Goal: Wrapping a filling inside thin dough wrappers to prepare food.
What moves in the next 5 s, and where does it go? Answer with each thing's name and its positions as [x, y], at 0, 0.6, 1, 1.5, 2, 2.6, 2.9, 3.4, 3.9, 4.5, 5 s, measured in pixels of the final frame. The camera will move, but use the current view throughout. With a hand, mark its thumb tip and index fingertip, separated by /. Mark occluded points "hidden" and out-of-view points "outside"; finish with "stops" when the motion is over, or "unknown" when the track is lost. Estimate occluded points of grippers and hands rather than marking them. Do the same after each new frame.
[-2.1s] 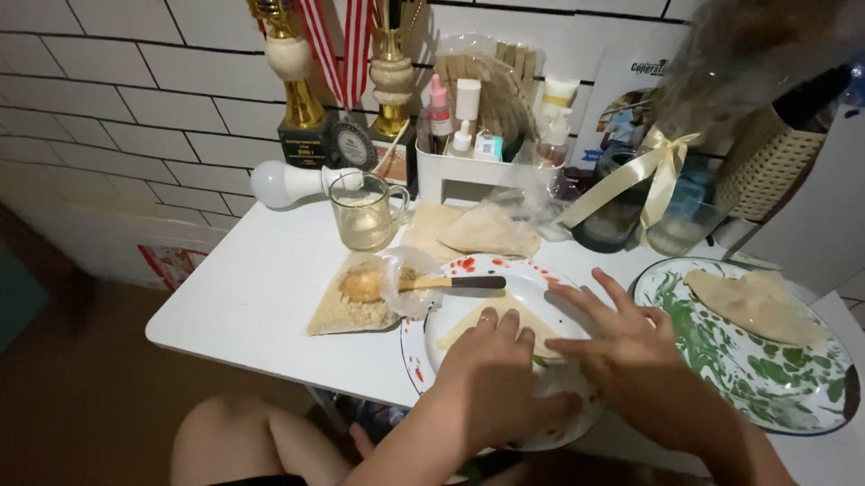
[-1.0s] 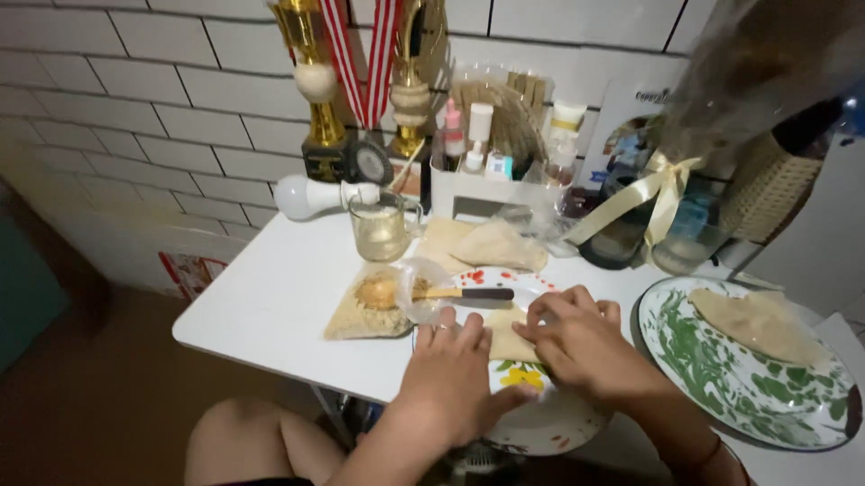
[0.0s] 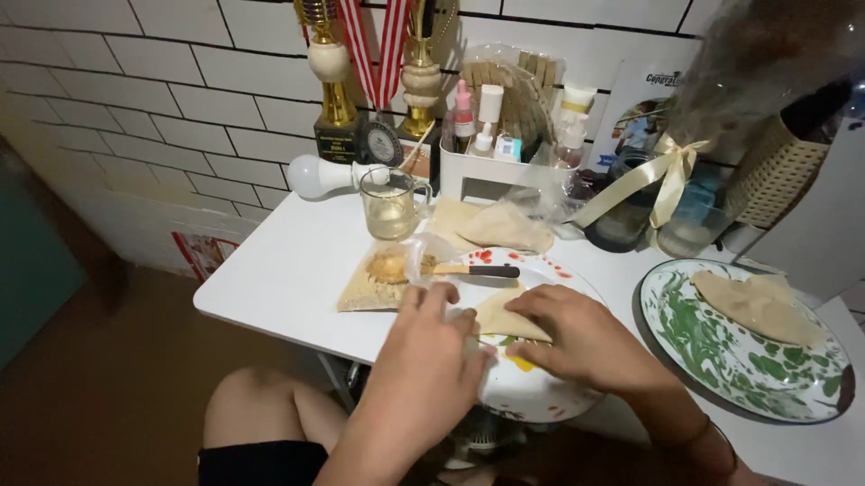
folded triangular dough dumpling: [503, 316] [482, 315] [483, 306] [526, 295] [527, 290] [524, 299] [524, 301] [523, 301] [520, 300] [523, 307] [524, 296]
left hand: [493, 361]/[466, 321] [422, 315]/[443, 318] [462, 295]/[500, 308] [474, 279]/[525, 274] [486, 288]/[516, 286] [506, 279]/[523, 281] [512, 285]/[517, 282] [506, 279]/[514, 275] [498, 277]/[501, 277] [510, 292]/[513, 283] [486, 286]/[489, 278]
right hand: [515, 348]/[513, 308] [498, 334]/[489, 316] [502, 320]/[489, 305] [571, 292]/[553, 277] [556, 275]/[544, 273] [544, 276]/[533, 282] [541, 280]/[537, 282] [535, 281]/[528, 276] [535, 282]/[531, 278] [533, 288]/[525, 282] [549, 278]/[544, 269]

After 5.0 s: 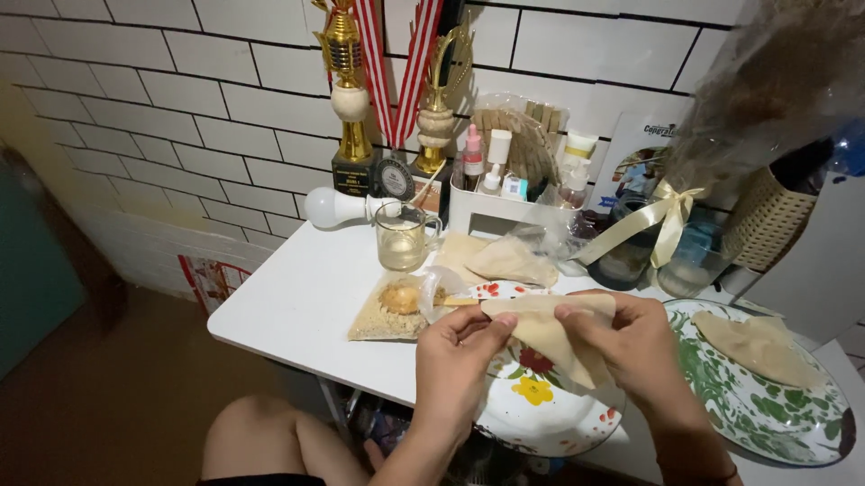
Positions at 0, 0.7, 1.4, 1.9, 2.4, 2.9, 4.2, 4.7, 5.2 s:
folded triangular dough dumpling: [543, 332] [542, 332] [533, 309] [517, 279] [514, 271] [519, 288] hidden hidden [489, 315]
left hand: [508, 321]/[510, 314] [516, 320]/[521, 313] [529, 305]/[538, 306] [520, 268]/[528, 261] [505, 245]/[510, 235] [505, 265]/[516, 256] unknown
right hand: [566, 316]/[561, 307] [561, 316]/[553, 312] [557, 282]/[547, 280] [551, 287]/[551, 288] [553, 309]/[556, 319] [561, 304]/[562, 295] [539, 248]/[539, 255] [358, 197]/[395, 232] [369, 201]/[397, 222]

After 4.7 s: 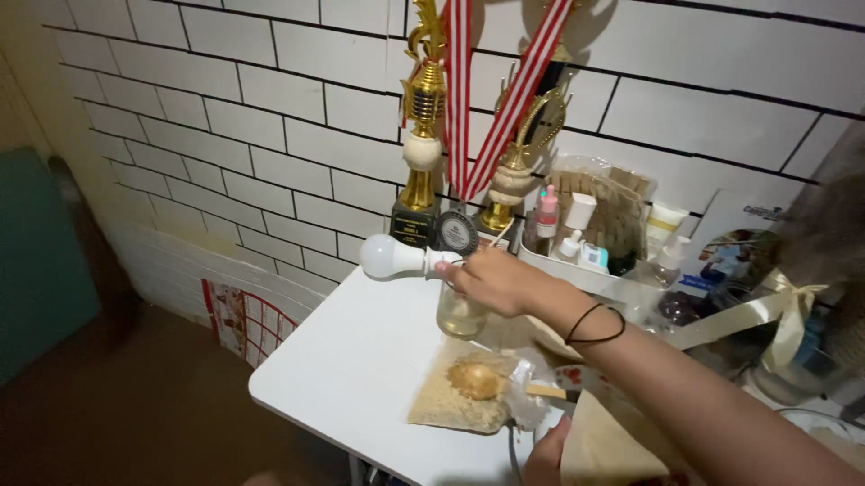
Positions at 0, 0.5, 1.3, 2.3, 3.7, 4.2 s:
folded triangular dough dumpling: hidden [593, 431] [643, 467] [657, 469] [691, 469] [683, 480]
right hand: [439, 263]/[470, 303] [461, 276]/[482, 297] outside/[636, 443] outside/[664, 448] [703, 477]/[701, 440] [698, 477]/[702, 435]

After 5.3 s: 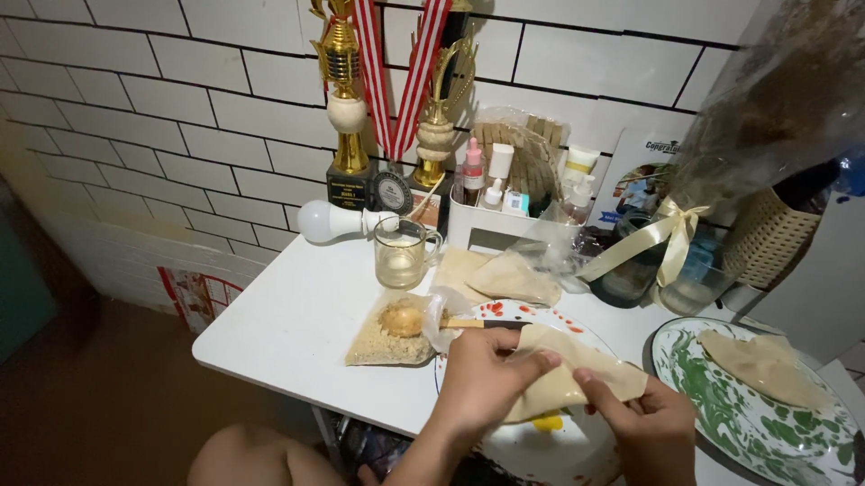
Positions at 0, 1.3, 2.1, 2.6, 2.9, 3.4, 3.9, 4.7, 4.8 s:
folded triangular dough dumpling: [568, 371] [571, 389] [578, 362] [577, 366] [578, 372] [576, 377] [579, 385] [574, 378] [576, 378]
left hand: [557, 358]/[558, 361] [577, 380]/[563, 382] [571, 370]/[556, 343] [567, 362]/[568, 356] [573, 371]/[577, 368] [557, 365]/[560, 367] [561, 376]/[557, 374] [567, 381]/[552, 339] [564, 376]/[554, 346]
right hand: [586, 381]/[585, 380] [583, 384]/[606, 353] [608, 392]/[595, 364] [584, 374]/[580, 362] [593, 369]/[586, 366] [591, 370]/[579, 369] stops

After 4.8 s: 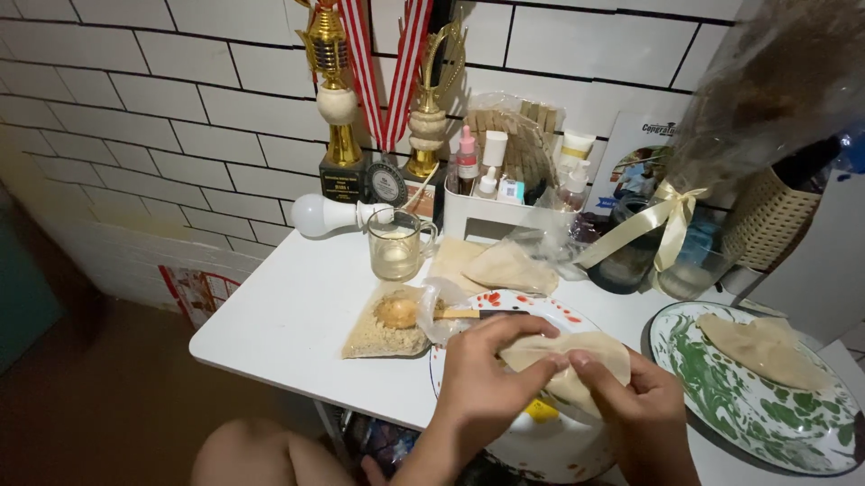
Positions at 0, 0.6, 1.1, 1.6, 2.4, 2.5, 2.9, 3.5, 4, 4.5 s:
folded triangular dough dumpling: [570, 364] [570, 371] [568, 365] [568, 368] [558, 357] [557, 356] [558, 360] [553, 362] [546, 368] [551, 360]
left hand: [556, 363]/[546, 334] [555, 358]/[547, 347] [557, 373]/[539, 349] [559, 363]/[549, 348] [536, 352]/[534, 343] [536, 352]/[531, 343] [541, 354]/[533, 345] [536, 351]/[534, 347] [534, 361]/[528, 365] [543, 364]/[541, 359]
right hand: [584, 361]/[574, 356] [575, 364]/[570, 357] [586, 361]/[578, 356] [575, 365]/[567, 356] [581, 372]/[575, 340] [580, 371]/[577, 350] [572, 371]/[572, 336] [573, 367]/[568, 330] [563, 377]/[566, 344] [565, 371]/[571, 332]

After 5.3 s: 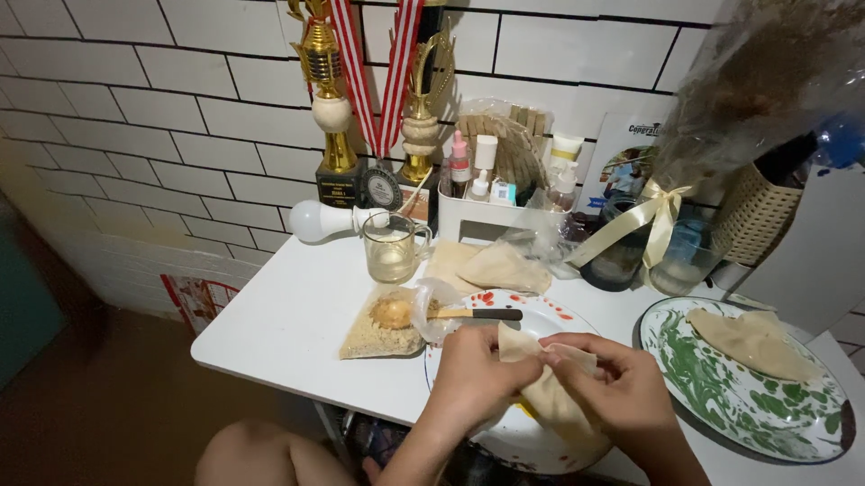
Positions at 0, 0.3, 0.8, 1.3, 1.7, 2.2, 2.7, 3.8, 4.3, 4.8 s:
folded triangular dough dumpling: [553, 382] [549, 368] [563, 367] [714, 390] outside [788, 352] [766, 324] [719, 327] stops
left hand: [537, 361]/[533, 356] [530, 348]/[525, 340] [547, 349]/[541, 343] [695, 338]/[675, 303] [728, 387]/[687, 390] [700, 350]/[656, 341] [667, 354]/[623, 346] [485, 440]/[483, 416] [494, 439]/[493, 418] [467, 382]/[450, 371]
right hand: [553, 363]/[551, 349] [565, 380]/[561, 344] [566, 374]/[561, 343] [739, 360]/[710, 348] outside [766, 318]/[752, 320] [730, 302]/[707, 288] [765, 337]/[776, 327] [758, 333]/[775, 333] [554, 379]/[559, 372]

